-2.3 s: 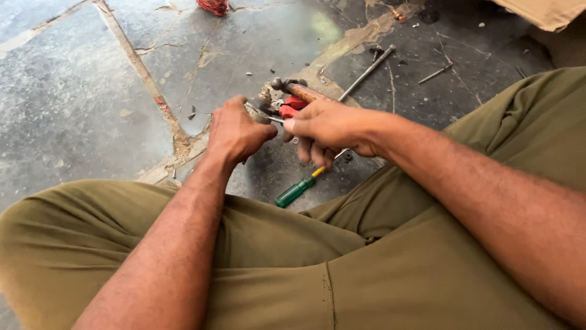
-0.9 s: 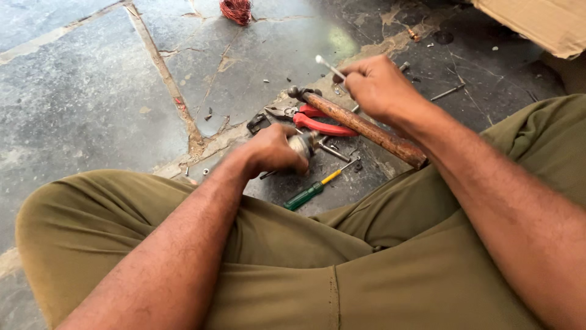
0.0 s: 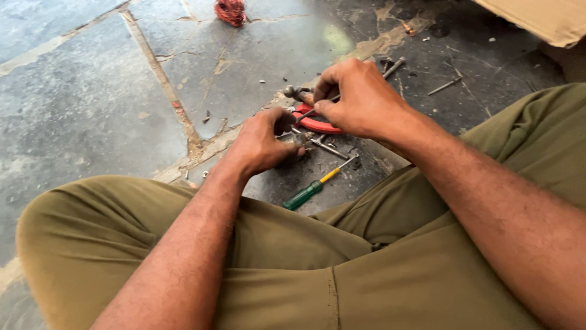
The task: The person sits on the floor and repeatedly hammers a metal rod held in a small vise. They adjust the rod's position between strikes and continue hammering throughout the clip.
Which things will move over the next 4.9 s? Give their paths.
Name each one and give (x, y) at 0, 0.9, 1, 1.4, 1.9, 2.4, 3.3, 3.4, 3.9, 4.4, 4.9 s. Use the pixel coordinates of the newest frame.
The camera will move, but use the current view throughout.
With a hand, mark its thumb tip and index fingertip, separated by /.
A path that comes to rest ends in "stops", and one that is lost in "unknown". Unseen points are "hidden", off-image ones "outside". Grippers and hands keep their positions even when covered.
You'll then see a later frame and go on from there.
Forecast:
wooden-handled ball-peen hammer: (348, 119) (348, 119) (348, 119) (358, 116) (401, 51) hidden hidden hidden hidden (494, 64) hidden
thin metal punch rod: (325, 104) (294, 101) (277, 95) (285, 90) (296, 101) (298, 107) (286, 102) (277, 93) (291, 100) (293, 103) (271, 84)
left hand: (299, 151)/(289, 121) (295, 118)/(296, 109) (286, 110)/(285, 104) (294, 114)/(292, 109) (301, 119)/(293, 114) (299, 122)/(295, 116) (289, 115)/(286, 109) (287, 111)/(284, 108) (292, 116)/(287, 109) (294, 118)/(288, 112) (281, 102)/(282, 101)
right hand: (322, 105)/(319, 96) (320, 104)/(334, 84) (331, 97)/(352, 79) (339, 125)/(347, 109) (356, 19)/(357, 37) (369, 76)/outside (359, 102)/(362, 36) (360, 90)/(364, 25) (359, 101)/(362, 35) outside (358, 114)/(361, 57)

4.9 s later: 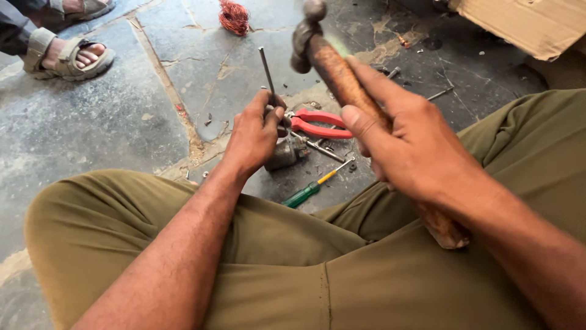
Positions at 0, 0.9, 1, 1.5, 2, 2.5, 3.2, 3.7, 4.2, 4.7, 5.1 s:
wooden-handled ball-peen hammer: (368, 112) (373, 100) (372, 110) (414, 79) (379, 131) (382, 135) (380, 136) (388, 89) (384, 86) (390, 83) (377, 98)
thin metal punch rod: (272, 90) (293, 105) (293, 105) (290, 105) (277, 97) (271, 101) (282, 108) (285, 112) (282, 113) (273, 113) (281, 115)
left hand: (281, 107)/(283, 106) (290, 121)/(288, 116) (291, 122)/(288, 117) (288, 122)/(286, 118) (278, 113)/(279, 109) (284, 112)/(279, 110) (287, 117)/(288, 112) (289, 122)/(290, 118) (283, 124)/(284, 121) (282, 123)/(284, 123) (287, 126)/(289, 125)
right hand: (354, 118)/(358, 65) (352, 99)/(361, 43) (349, 108)/(349, 60) outside/(383, 28) (353, 116)/(352, 80) (354, 122)/(354, 84) (354, 122)/(353, 86) (341, 84)/(333, 49) (346, 64)/(349, 56) (345, 33)/(353, 63) (352, 74)/(342, 42)

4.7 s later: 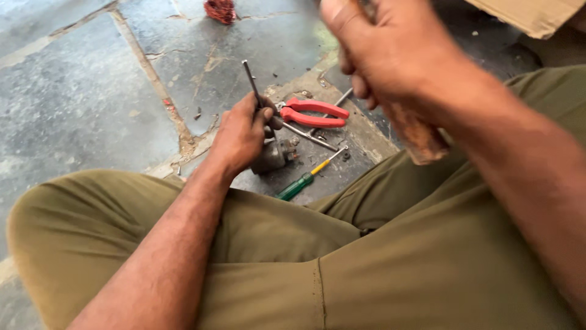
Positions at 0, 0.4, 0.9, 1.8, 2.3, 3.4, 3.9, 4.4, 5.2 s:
wooden-handled ball-peen hammer: (375, 60) (364, 76) (355, 94) (360, 96) (337, 93) (320, 99) stops
thin metal punch rod: (259, 101) (267, 102) (273, 108) (249, 103) (250, 103) (320, 37) (277, 51) (293, 79) (300, 108)
cylindrical metal solenoid: (269, 157) (269, 157) (269, 157) (269, 157) (269, 157) (277, 94) (214, 89) (225, 92) (232, 107)
left hand: (268, 110)/(272, 111) (273, 113)/(277, 112) (277, 117)/(277, 116) (259, 117)/(261, 119) (254, 109)/(255, 124) (260, 86)/(271, 96) (243, 80)/(238, 73) (258, 102)/(244, 79) (270, 80)/(261, 106)
right hand: (324, 6)/(337, 40) (335, 52)/(324, 17) (319, 79)/(299, 19) (331, 68)/(315, 50) (319, 96)/(321, 77) (334, 39)/(315, 38) (287, 57)/(294, 63) (293, 79)/(300, 74) (296, 106)/(300, 110)

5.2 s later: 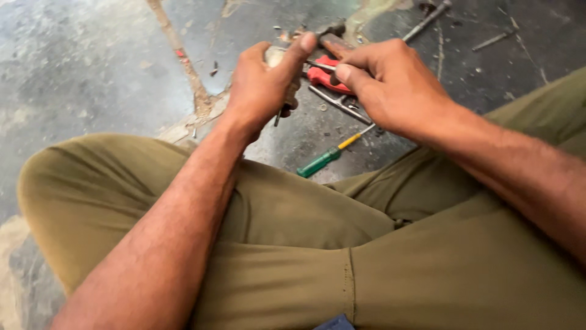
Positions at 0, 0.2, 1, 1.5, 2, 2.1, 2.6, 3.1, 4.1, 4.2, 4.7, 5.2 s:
thin metal punch rod: (343, 72) (343, 77) (350, 71) (346, 94) (351, 80) (351, 82) (355, 39) (343, 56) (339, 61) (338, 64) (349, 85) (357, 61)
cylindrical metal solenoid: (280, 66) (280, 67) (297, 70) (296, 80) (300, 81) (299, 81) (289, 57) (295, 52) (306, 58) (307, 60) (297, 83) (296, 105)
left hand: (312, 36)/(296, 68) (311, 40)/(292, 75) (331, 84)/(307, 88) (328, 103)/(307, 84) (317, 107)/(313, 83) (317, 108)/(313, 84) (308, 74)/(285, 44) (318, 64)/(287, 37) (336, 66)/(304, 64) (340, 69)/(303, 65) (313, 105)/(283, 76) (304, 127)/(294, 87)
right hand: (340, 71)/(343, 75) (342, 75)/(344, 78) (344, 75)/(345, 62) (334, 92)/(352, 86) (340, 88)/(346, 75) (340, 88)/(347, 79) (337, 48)/(362, 46) (330, 58)/(343, 53) (334, 64)/(340, 59) (335, 66)/(342, 65) (345, 90)/(353, 81) (361, 68)/(360, 51)

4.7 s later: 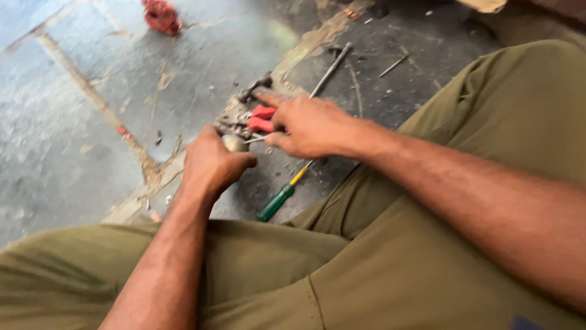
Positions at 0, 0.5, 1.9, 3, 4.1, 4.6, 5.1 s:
wooden-handled ball-peen hammer: (298, 112) (298, 112) (284, 88) (277, 112) (305, 122) (303, 118) (294, 93)
thin metal punch rod: (279, 137) (278, 117) (204, 106) (221, 116) (212, 114) (219, 117) (224, 119)
cylindrical metal solenoid: (233, 143) (237, 162) (235, 172) stops
left hand: (253, 159)/(220, 138) (249, 179)/(234, 145) (229, 126)/(223, 127) (237, 133)/(224, 131) (232, 128)/(221, 129) (238, 133)/(223, 133) (239, 136)/(227, 135)
right hand: (276, 142)/(283, 132) (283, 123)/(279, 109) (263, 84)/(275, 77) (247, 127)/(241, 53) (272, 119)/(265, 62) (273, 122)/(268, 70) (252, 96)/(253, 48)

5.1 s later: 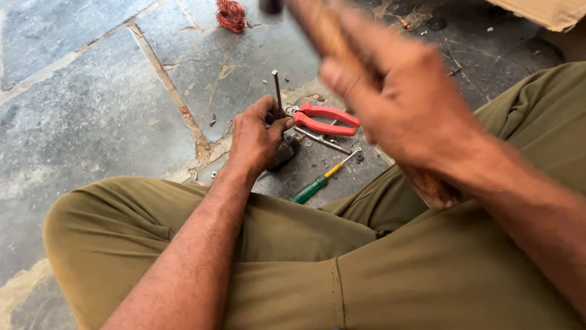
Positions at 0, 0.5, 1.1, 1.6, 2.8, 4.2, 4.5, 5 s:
wooden-handled ball-peen hammer: (362, 73) (361, 87) (356, 100) (352, 103) (361, 114) (365, 83) (363, 99) (352, 79)
thin metal punch rod: (279, 103) (271, 100) (273, 102) (278, 103) (265, 98) (264, 105) (266, 102) (275, 110)
right hand: (326, 70)/(329, 30) (334, 81)/(334, 20) (332, 99)/(335, 45) (321, 100)/(324, 45) (329, 103)/(327, 59) (336, 73)/(333, 19) (330, 92)/(331, 45) (309, 75)/(310, 20)

